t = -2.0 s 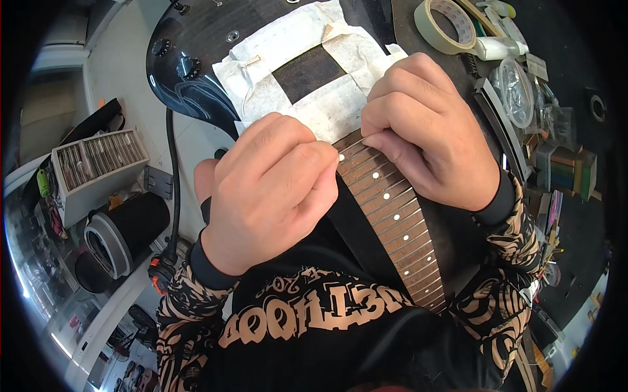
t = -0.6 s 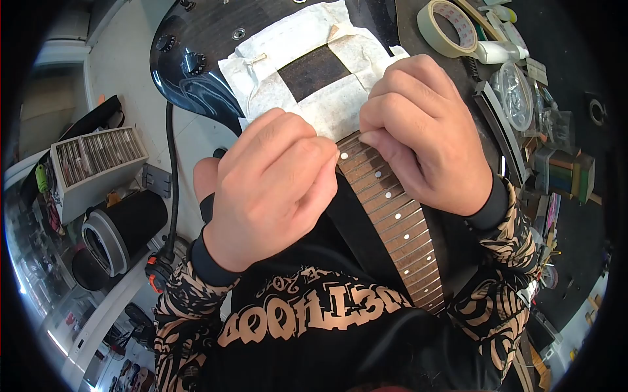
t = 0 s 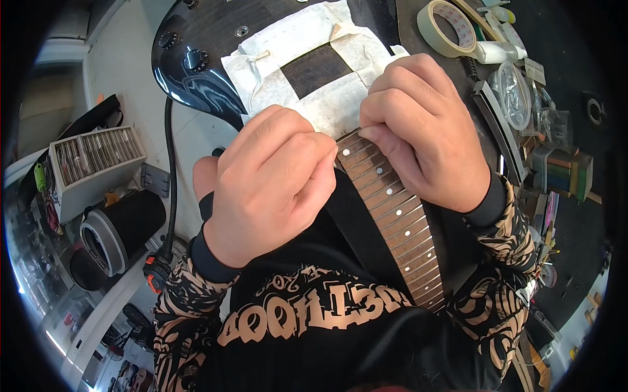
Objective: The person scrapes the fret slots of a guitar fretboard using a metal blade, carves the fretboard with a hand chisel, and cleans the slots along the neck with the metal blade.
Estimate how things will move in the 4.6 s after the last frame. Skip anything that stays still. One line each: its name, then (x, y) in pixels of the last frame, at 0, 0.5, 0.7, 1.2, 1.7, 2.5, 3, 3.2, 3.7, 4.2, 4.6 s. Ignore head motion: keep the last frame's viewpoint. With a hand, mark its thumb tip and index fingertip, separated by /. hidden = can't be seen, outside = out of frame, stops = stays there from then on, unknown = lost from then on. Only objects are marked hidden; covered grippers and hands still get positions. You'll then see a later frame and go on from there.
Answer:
thin metal blade: (348, 135) (347, 136) (347, 139) (338, 141) (339, 140) (340, 145) (336, 143) (337, 140) (338, 145) (344, 146) (342, 138)
left hand: (321, 158)/(325, 153) (317, 150)/(322, 148) (314, 162)/(320, 156) (313, 153)/(319, 152) (313, 154)/(319, 153) (313, 156)/(318, 157) (312, 154)/(315, 155) (311, 158)/(314, 157) (310, 160)/(313, 161) (318, 158)/(321, 159) (317, 150)/(322, 151)
right hand: (373, 130)/(371, 119) (372, 128)/(370, 116) (373, 134)/(371, 122) (360, 138)/(361, 127) (362, 139)/(360, 126) (362, 139)/(359, 126) (360, 136)/(357, 125) (362, 137)/(360, 126) (362, 140)/(360, 127) (367, 141)/(364, 131) (364, 134)/(361, 123)

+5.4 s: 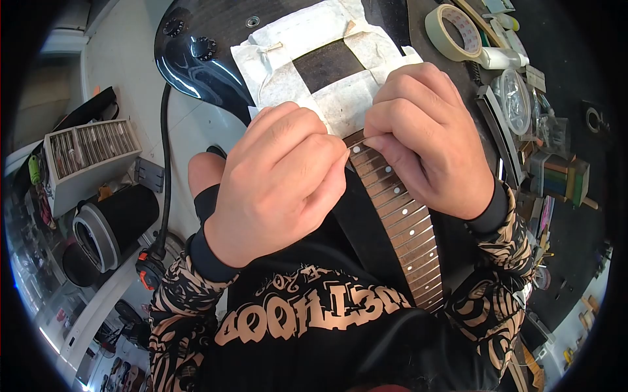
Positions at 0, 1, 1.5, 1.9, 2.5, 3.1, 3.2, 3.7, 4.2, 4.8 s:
thin metal blade: (357, 143) (355, 69) (377, 100) (362, 140) (358, 132) (371, 122) (388, 104) (380, 127) (382, 121) (388, 118)
left hand: (328, 150)/(337, 151) (298, 108)/(301, 105) (325, 128)/(332, 123) (332, 150)/(343, 142) (328, 146)/(342, 140) (330, 136)/(344, 133) (334, 132)/(346, 130) (345, 146)/(355, 142) (349, 136)/(361, 135) (354, 133)/(367, 132)
right hand: (377, 136)/(376, 127) (453, 57)/(445, 25) (430, 99)/(433, 61) (381, 142)/(376, 118) (381, 137)/(380, 119) (390, 118)/(392, 98) (410, 104)/(414, 83) (402, 126)/(407, 110) (403, 118)/(410, 108) (405, 116)/(415, 109)

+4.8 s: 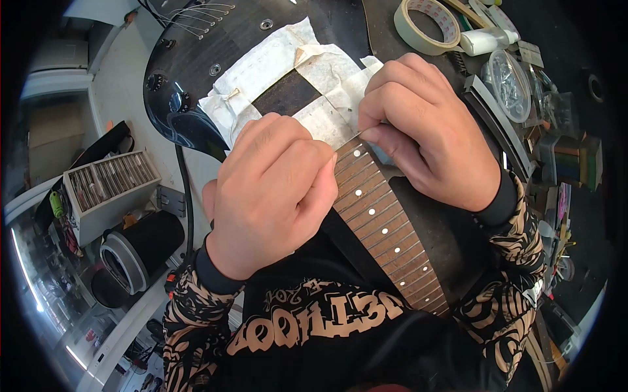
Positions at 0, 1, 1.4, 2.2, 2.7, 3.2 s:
thin metal blade: (348, 141) (344, 143) (340, 148) (344, 147) (358, 148) (365, 153)
left hand: (318, 161)/(324, 161) (314, 162)/(320, 162) (313, 168)/(319, 167) (311, 167)/(317, 167) (331, 173)/(334, 172) (336, 172)/(344, 167)
right hand: (371, 133)/(374, 126) (371, 135)/(369, 123) (367, 141)/(363, 133) (372, 134)/(378, 126) (382, 143)/(384, 131) (384, 148)/(385, 137)

